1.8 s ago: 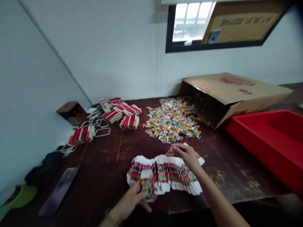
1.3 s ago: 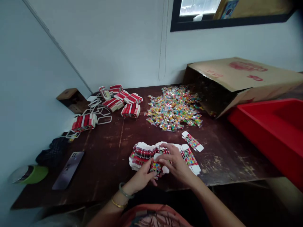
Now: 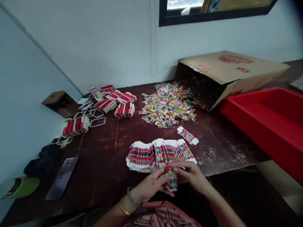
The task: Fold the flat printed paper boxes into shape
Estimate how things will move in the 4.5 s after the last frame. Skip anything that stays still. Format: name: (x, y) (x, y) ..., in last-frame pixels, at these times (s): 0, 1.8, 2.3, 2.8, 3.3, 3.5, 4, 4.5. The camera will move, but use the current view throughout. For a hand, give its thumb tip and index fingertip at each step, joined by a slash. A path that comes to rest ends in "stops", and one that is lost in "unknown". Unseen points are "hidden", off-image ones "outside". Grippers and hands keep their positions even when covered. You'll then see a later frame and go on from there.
colorful printed paper box: (187, 136) hidden hidden (155, 188) (154, 192) (155, 194) (157, 205) (157, 204)

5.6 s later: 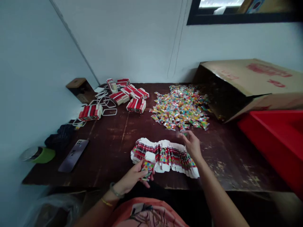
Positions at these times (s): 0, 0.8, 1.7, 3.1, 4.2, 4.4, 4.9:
colorful printed paper box: (148, 167) (154, 172) (157, 179) hidden hidden hidden hidden
colorful printed paper box: hidden (192, 161) (192, 161) (194, 159) (172, 193) (172, 198) (167, 197)
left hand: (150, 173)/(153, 166) (161, 179)/(160, 172) (155, 180)/(159, 172) (172, 188)/(177, 186) (176, 200)/(182, 192) (181, 203)/(186, 191) (175, 199)/(169, 192)
right hand: (178, 137)/(176, 136) (159, 169)/(158, 170) (157, 183)/(154, 174) (198, 170)/(196, 161) (178, 186)/(174, 179) (172, 188)/(170, 190) (169, 189)/(173, 194)

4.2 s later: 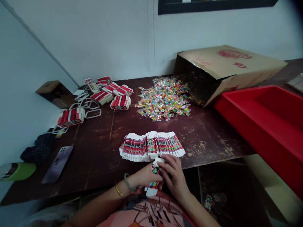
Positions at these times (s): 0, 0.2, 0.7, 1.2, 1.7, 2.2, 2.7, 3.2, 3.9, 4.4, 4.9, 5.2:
colorful printed paper box: (154, 177) (154, 181) (149, 181) (145, 187) (141, 190) (142, 187) (135, 183) (140, 159) (141, 172) (144, 177) (136, 173) (142, 179)
small candy packet: hidden hidden hidden hidden hidden hidden (166, 117) (174, 125) hidden hidden hidden hidden
left hand: (162, 182)/(167, 174) (165, 184)/(170, 173) (161, 182)/(156, 178) (150, 182)/(156, 181) (151, 182)/(159, 169) (149, 190)/(154, 167) (131, 188)/(135, 178) (143, 168)/(145, 159) (150, 181)/(152, 169) (148, 176)/(154, 170) (139, 179)/(146, 165) (150, 176)/(156, 170)
right hand: (163, 170)/(159, 165) (157, 173)/(156, 175) (155, 174)/(159, 178) (155, 179)/(154, 175) (151, 176)/(148, 184) (148, 191)/(142, 183) (167, 119)/(167, 114) (173, 130)/(172, 127) (153, 168)/(149, 170) (146, 174)/(145, 170) (141, 170)/(138, 167) (149, 169)/(145, 167)

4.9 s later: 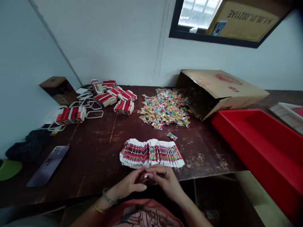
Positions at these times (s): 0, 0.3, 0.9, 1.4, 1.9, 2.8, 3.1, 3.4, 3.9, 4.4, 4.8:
colorful printed paper box: (147, 178) (151, 186) hidden hidden hidden hidden hidden hidden hidden hidden hidden
colorful printed paper box: (176, 154) (176, 154) (176, 154) (177, 154) (158, 174) (154, 182) (154, 184) (154, 186) (155, 193) (148, 194) (146, 195)
left hand: (145, 186)/(150, 172) (155, 184)/(160, 179) (152, 184)/(156, 176) (155, 186)/(157, 179) (161, 183)/(163, 177) (165, 198)/(165, 187) (167, 195)/(163, 188) (164, 199)/(160, 189) (159, 184)/(163, 200) (153, 189)/(158, 190) (148, 184)/(153, 189)
right hand: (148, 176)/(144, 174) (154, 177)/(149, 174) (190, 168)/(187, 162) (179, 164)/(175, 157) (160, 187)/(157, 182) (159, 179)/(160, 182) (157, 184)/(161, 189) (159, 186)/(161, 190) (159, 190)/(157, 182) (152, 184)/(152, 181) (146, 181)/(147, 190)

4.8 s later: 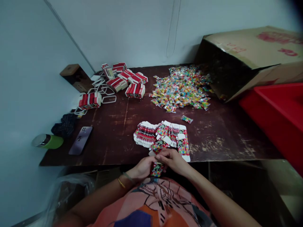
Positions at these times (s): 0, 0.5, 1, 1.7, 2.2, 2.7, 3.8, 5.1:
colorful printed paper box: (157, 169) (159, 168) (159, 157) (162, 159) (164, 164) (162, 170) (163, 170) (158, 154)
left hand: (159, 161)/(164, 165) (160, 168)/(165, 161) (164, 164)/(165, 150) (163, 165)/(165, 150) (161, 160)/(165, 157) (161, 160)/(166, 162) (162, 165)/(168, 161) (156, 159)/(156, 154)
right hand: (157, 158)/(158, 165) (161, 159)/(158, 160) (165, 154)/(164, 155) (163, 160)/(161, 165) (171, 153)/(168, 152) (164, 156)/(160, 159) (165, 159)/(162, 161) (185, 121)/(182, 117)

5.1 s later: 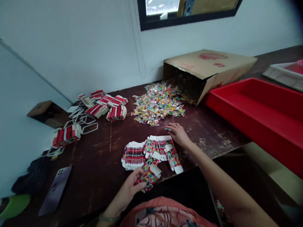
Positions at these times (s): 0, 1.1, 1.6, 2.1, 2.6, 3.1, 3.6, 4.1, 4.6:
colorful printed paper box: (148, 178) (158, 174) (157, 173) (156, 183) (157, 180) (163, 181) (160, 183) (123, 152) (103, 168)
small candy packet: (169, 129) (163, 166) (163, 164) hidden hidden hidden hidden hidden hidden
left hand: (148, 184)/(147, 178) (161, 181)/(160, 170) (161, 181)/(159, 169) (151, 172)/(161, 175) (155, 171)/(164, 174) (162, 182)/(166, 177) (160, 182)/(165, 172) (126, 157)/(126, 148) (129, 163)/(127, 162)
right hand: (168, 133)/(165, 130) (165, 170)/(160, 169) (166, 168)/(166, 169) (162, 174)/(156, 169) (164, 178)/(161, 172) (163, 179)/(161, 180) (162, 170)/(159, 171) (173, 158)/(171, 149) (177, 168)/(173, 159)

